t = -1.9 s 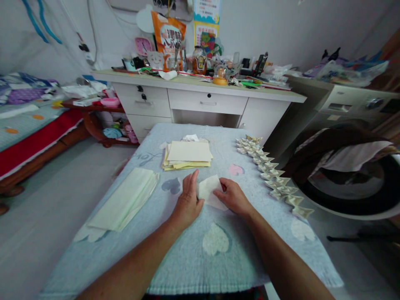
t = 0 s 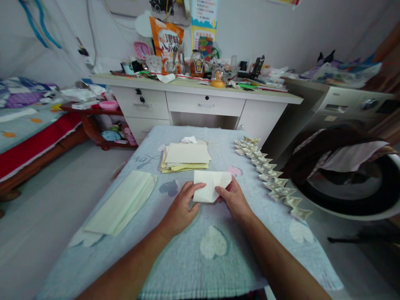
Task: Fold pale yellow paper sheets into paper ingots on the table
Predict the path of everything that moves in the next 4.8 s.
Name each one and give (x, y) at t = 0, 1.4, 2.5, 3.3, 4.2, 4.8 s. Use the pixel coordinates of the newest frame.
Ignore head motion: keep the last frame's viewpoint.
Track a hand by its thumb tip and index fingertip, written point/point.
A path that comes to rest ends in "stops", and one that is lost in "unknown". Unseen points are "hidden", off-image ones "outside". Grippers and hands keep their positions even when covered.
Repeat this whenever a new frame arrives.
pale yellow folded paper sheet: (211, 185) (206, 192) (205, 191) stops
left hand: (196, 205)/(206, 185) (203, 206)/(203, 208) (206, 206)/(205, 208) (202, 201)/(202, 193) (197, 201)/(197, 200) (198, 201)/(200, 199)
right hand: (216, 187)/(219, 179) (214, 209)/(211, 206) (212, 208)/(210, 208) (209, 205)/(210, 205) (208, 202)/(206, 200) (209, 202)/(203, 198)

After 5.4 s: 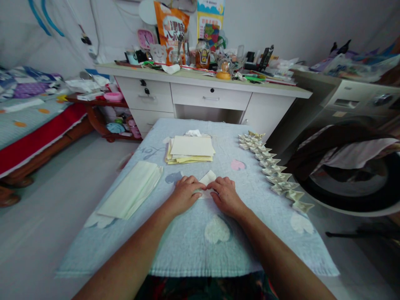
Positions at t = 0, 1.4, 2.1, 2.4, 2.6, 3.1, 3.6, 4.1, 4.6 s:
left hand: (200, 194)/(207, 190) (205, 195)/(207, 190) (199, 199)/(206, 190) (193, 198)/(206, 192) (191, 198)/(205, 193) (205, 190)/(201, 177) (204, 191)/(203, 174) (208, 191)/(208, 173) (206, 182)/(206, 179)
right hand: (213, 194)/(207, 189) (217, 196)/(209, 184) (213, 196)/(209, 180) (218, 197)/(210, 180) (217, 197)/(211, 187) (212, 194)/(213, 184) (213, 190)/(214, 182) (213, 188)/(213, 187) (215, 184)/(215, 189)

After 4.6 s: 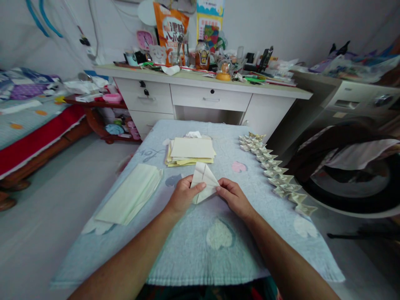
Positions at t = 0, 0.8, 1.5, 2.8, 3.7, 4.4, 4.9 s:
pale yellow folded paper sheet: (204, 182) (209, 198) (210, 194) stops
left hand: (207, 185)/(207, 182) (210, 189)/(208, 184) (201, 187)/(205, 184) (207, 199)/(212, 200) (208, 206)/(211, 201) (209, 210)/(211, 203) (210, 205)/(209, 204)
right hand: (217, 187)/(217, 192) (216, 184)/(219, 190) (216, 190)/(219, 187) (212, 212)/(211, 199) (214, 210)/(212, 199) (218, 207)/(211, 201) (214, 202)/(211, 202)

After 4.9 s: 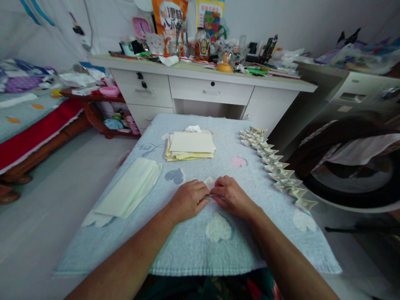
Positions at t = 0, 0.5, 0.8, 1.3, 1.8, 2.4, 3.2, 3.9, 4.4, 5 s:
left hand: (210, 199)/(209, 199) (208, 195)/(209, 198) (208, 196)/(209, 197) (207, 193)/(205, 194) (204, 191)/(201, 192) (209, 194)/(210, 195) (206, 190)/(202, 190) (204, 190)/(198, 190) (198, 188)/(192, 190) (199, 186)/(202, 187)
right hand: (214, 197)/(211, 197) (217, 193)/(212, 197) (215, 195)/(212, 195) (214, 193)/(213, 194) (216, 190)/(217, 192) (216, 195)/(213, 194) (213, 189)/(214, 189) stops

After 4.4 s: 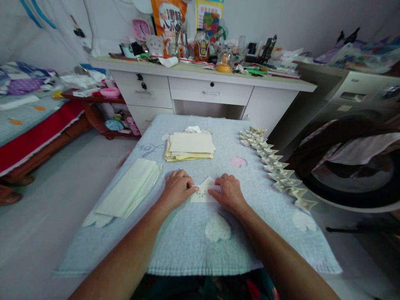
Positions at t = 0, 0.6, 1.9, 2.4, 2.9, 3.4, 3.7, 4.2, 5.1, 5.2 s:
pale yellow folded paper sheet: (205, 191) (206, 190) (214, 190) (208, 187) (205, 190) (207, 186) (211, 189) (213, 191) (210, 182) (208, 180)
left hand: (197, 188)/(192, 190) (198, 187)/(201, 187) (210, 200)/(215, 196) (204, 203)/(211, 195) (185, 205)/(196, 196) (202, 205)/(208, 196) (205, 207)/(210, 196) (205, 206)/(209, 200) (209, 184)/(209, 179) (207, 180)/(207, 174)
right hand: (210, 190)/(214, 187) (210, 190)/(214, 187) (223, 185)/(219, 185) (215, 190)/(214, 189) (205, 190)/(214, 187) (207, 190)/(213, 187) (214, 191)/(220, 176) (232, 190)/(228, 171) (222, 181)/(223, 174) (225, 177)/(226, 167)

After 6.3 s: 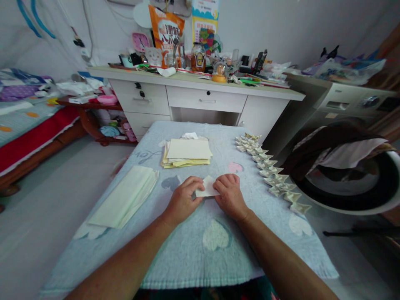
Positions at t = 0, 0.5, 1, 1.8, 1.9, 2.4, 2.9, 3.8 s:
left hand: (199, 195)/(205, 191) (196, 198)/(199, 198) (201, 194)/(200, 197) (200, 190)/(197, 194) (200, 190)/(196, 194) (197, 188)/(194, 193) stops
right hand: (217, 193)/(213, 190) (217, 197)/(212, 195) (216, 192)/(215, 194) (218, 190)/(218, 192) (218, 190)/(219, 192) (218, 189)/(220, 191) stops

